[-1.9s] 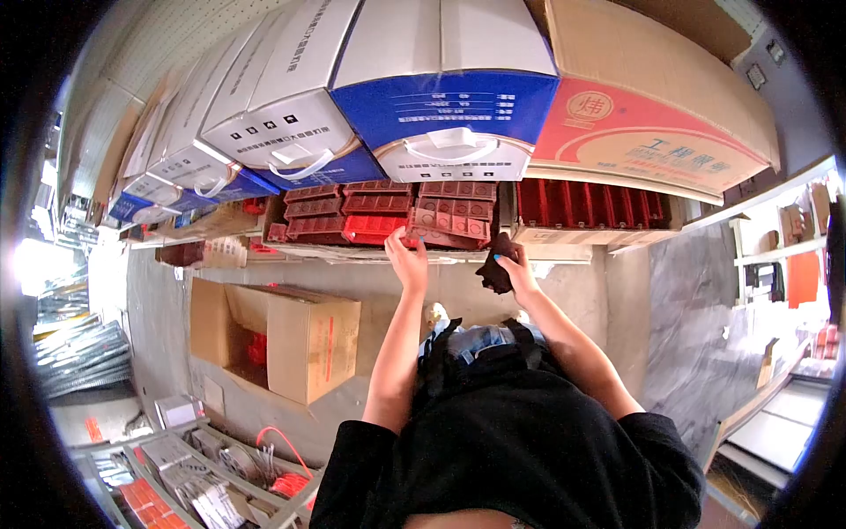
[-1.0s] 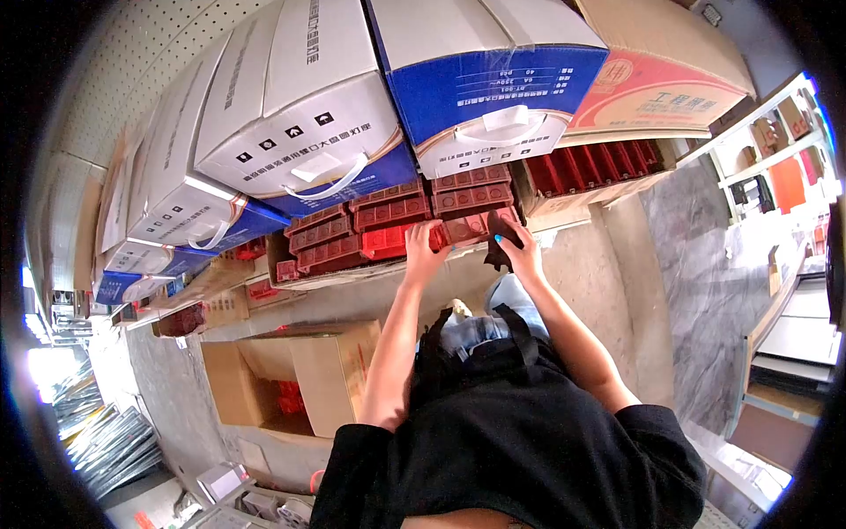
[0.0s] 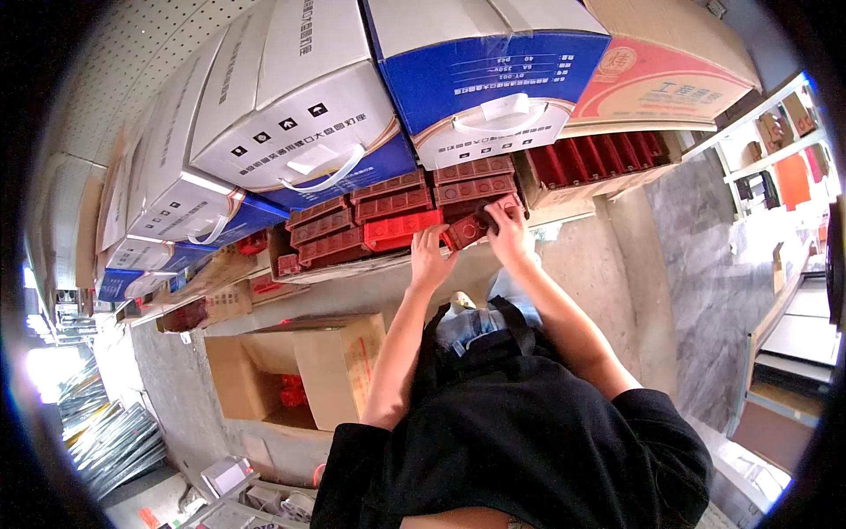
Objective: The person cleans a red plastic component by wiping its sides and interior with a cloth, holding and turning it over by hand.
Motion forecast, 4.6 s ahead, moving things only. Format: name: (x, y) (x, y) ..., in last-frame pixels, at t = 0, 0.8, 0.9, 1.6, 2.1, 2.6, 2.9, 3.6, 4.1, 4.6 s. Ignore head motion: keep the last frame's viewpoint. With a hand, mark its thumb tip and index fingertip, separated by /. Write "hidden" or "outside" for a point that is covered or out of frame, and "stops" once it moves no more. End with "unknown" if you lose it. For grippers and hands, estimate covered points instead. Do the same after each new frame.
dark brown cloth: (489, 218) (462, 241) (453, 238) (479, 232) (445, 238) (451, 243) (465, 242) (464, 245) (461, 243) (458, 243)
right hand: (490, 229)/(488, 205) (465, 253)/(458, 233) (457, 246)/(452, 226) (479, 237)/(474, 217) (445, 243)/(441, 226) (452, 246)/(449, 231) (463, 246)/(462, 232) (461, 253)/(460, 234) (458, 251)/(459, 232) (457, 252)/(453, 237)

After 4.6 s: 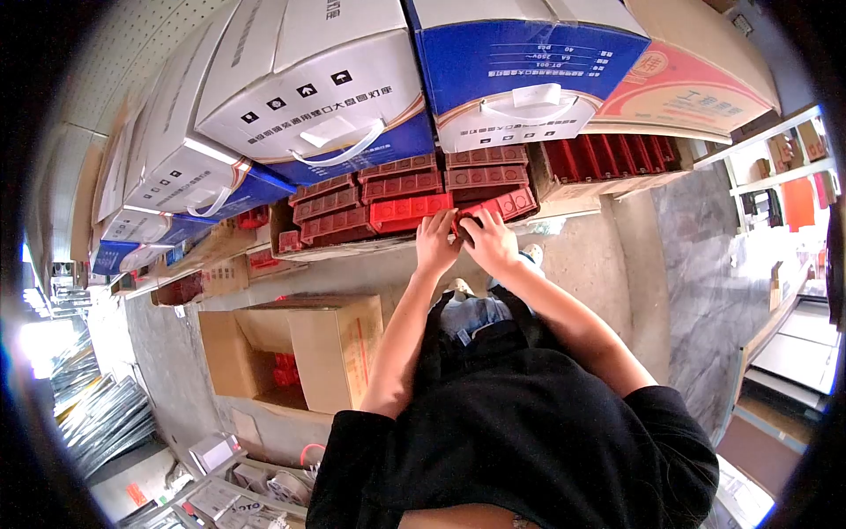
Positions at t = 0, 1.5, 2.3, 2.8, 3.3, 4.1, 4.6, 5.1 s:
long red plastic junction box: (494, 212) (495, 211) (494, 210) (495, 212) (497, 212) (495, 212) (455, 220) (455, 219)
dark brown cloth: (468, 230) (500, 217) (499, 224) (490, 206) (491, 220) (499, 223) (506, 229) (487, 225)
left hand: (457, 236)/(455, 209) (471, 237)/(463, 208) (471, 240)/(461, 210) (473, 240)/(466, 212) (472, 240)/(463, 212) (467, 238)/(459, 209) (427, 251)/(415, 220) (445, 240)/(432, 214)
right hand: (467, 239)/(464, 223) (496, 217)/(502, 200) (494, 230)/(497, 210) (491, 209)/(489, 194) (496, 232)/(490, 222) (497, 230)/(492, 213) (501, 215)/(503, 204) (482, 227)/(481, 213)

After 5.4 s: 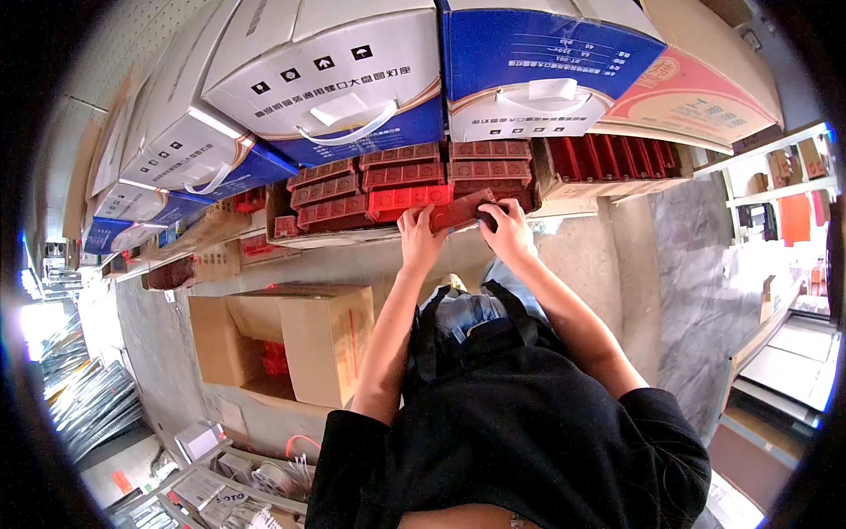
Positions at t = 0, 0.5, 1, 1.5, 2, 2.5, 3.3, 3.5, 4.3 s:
dark brown cloth: (488, 220) (480, 219) (469, 220) (465, 214) (467, 220) (479, 208) (470, 217) (468, 195) (513, 212)
right hand: (484, 223)/(484, 208) (477, 226)/(475, 212) (469, 226)/(465, 211) (467, 217)/(461, 206) (470, 228)/(463, 217) (482, 212)/(479, 206) (470, 223)/(469, 209) (467, 205)/(465, 193) (526, 201)/(517, 187)

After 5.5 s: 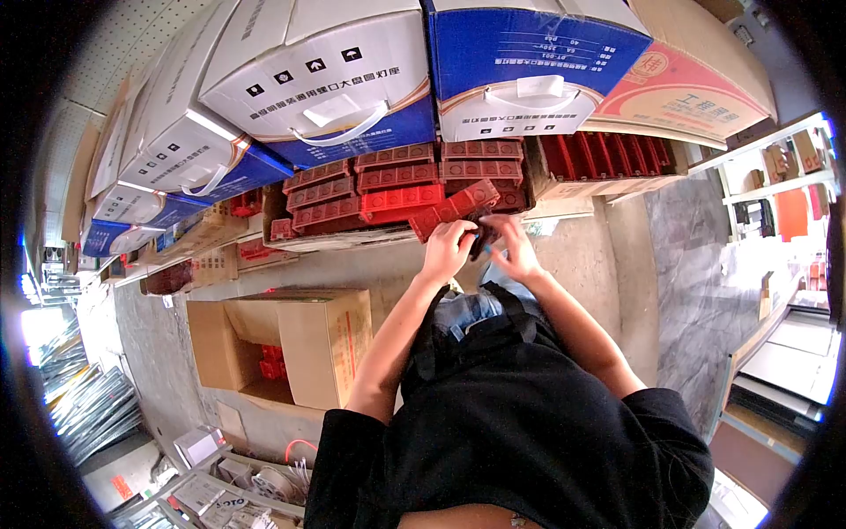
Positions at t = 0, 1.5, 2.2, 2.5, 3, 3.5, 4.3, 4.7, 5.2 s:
long red plastic junction box: (453, 209) (460, 202) (466, 201) (456, 198) (443, 191) (448, 196) (453, 203) (457, 210) (463, 210)
dark brown cloth: (481, 235) (460, 217) (470, 220) (457, 215) (441, 220) (445, 230) (453, 233) (484, 222) (482, 232)
left hand: (470, 234)/(471, 227) (446, 229)/(433, 203) (451, 227)/(443, 199) (439, 227)/(427, 200) (430, 227)/(416, 199) (435, 227)/(421, 201) (438, 229)/(428, 200) (442, 232)/(437, 200) (447, 233)/(438, 203)
right hand: (490, 249)/(489, 218) (461, 215)/(455, 203) (467, 216)/(467, 205) (455, 216)/(454, 205) (440, 213)/(438, 205) (446, 218)/(445, 210) (451, 216)/(449, 209) (482, 214)/(485, 206) (478, 223)/(481, 211)

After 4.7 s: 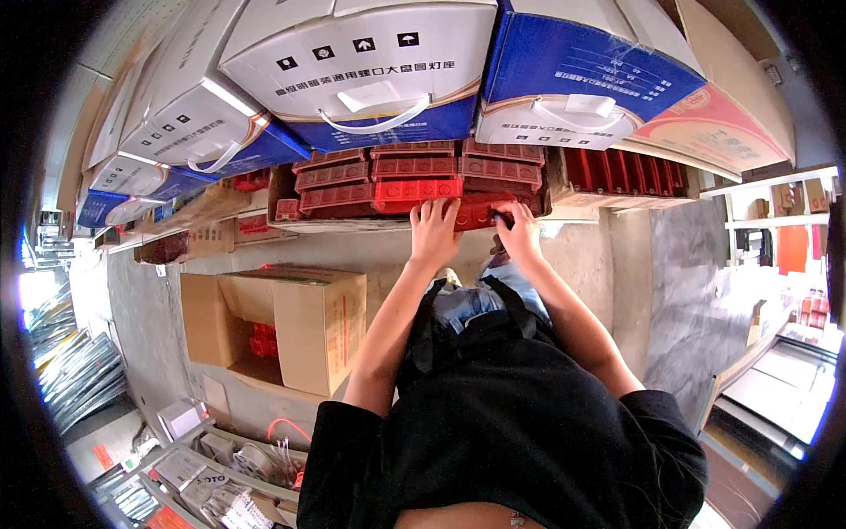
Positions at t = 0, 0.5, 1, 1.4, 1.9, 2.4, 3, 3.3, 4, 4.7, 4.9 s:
long red plastic junction box: (477, 212) (482, 211) (484, 207) (485, 207) (483, 211) (489, 214) (491, 214) stops
dark brown cloth: (501, 226) (498, 235) (493, 229) (484, 236) (491, 231) (494, 242) (490, 239) (490, 239) (498, 247) (495, 244) (497, 240)
left hand: (458, 231)/(456, 198) (462, 233)/(457, 201) (463, 231)/(465, 198) (467, 232)/(466, 196) (464, 237)/(456, 203) (473, 243)/(467, 213) (474, 241)/(470, 211) (474, 244)/(473, 213) (479, 238)/(481, 206) stops
right hand: (501, 218)/(504, 210) (495, 226)/(499, 214) (495, 218)/(496, 208) (483, 220)/(484, 212) (486, 219)/(489, 210) (496, 231)/(492, 222) (488, 231)/(491, 221) (486, 237)/(486, 227) (494, 241)/(495, 231) (493, 236)/(496, 227) (493, 233)/(496, 223)

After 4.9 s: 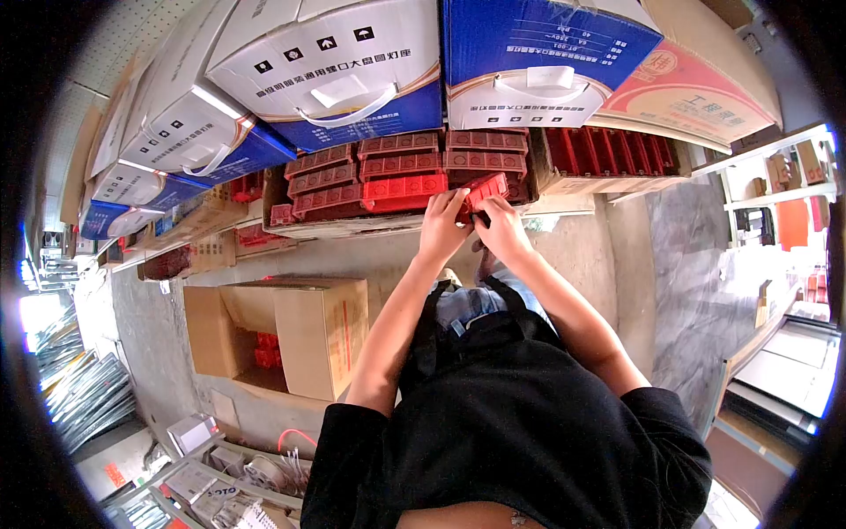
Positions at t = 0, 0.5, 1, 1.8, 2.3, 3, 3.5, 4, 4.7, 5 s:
left hand: (467, 220)/(466, 189) (465, 223)/(461, 192) (464, 225)/(459, 193) (465, 226)/(463, 199) (465, 221)/(450, 197) (462, 220)/(451, 195) (456, 222)/(439, 193) (463, 227)/(445, 197) stops
right hand: (477, 219)/(479, 209) (481, 219)/(479, 210) (470, 214)/(471, 203) (470, 217)/(474, 210) (472, 206)/(475, 196) (468, 198)/(469, 193) (488, 213)/(483, 207) (484, 223)/(483, 208) (479, 226)/(481, 210) (485, 219)/(488, 204)

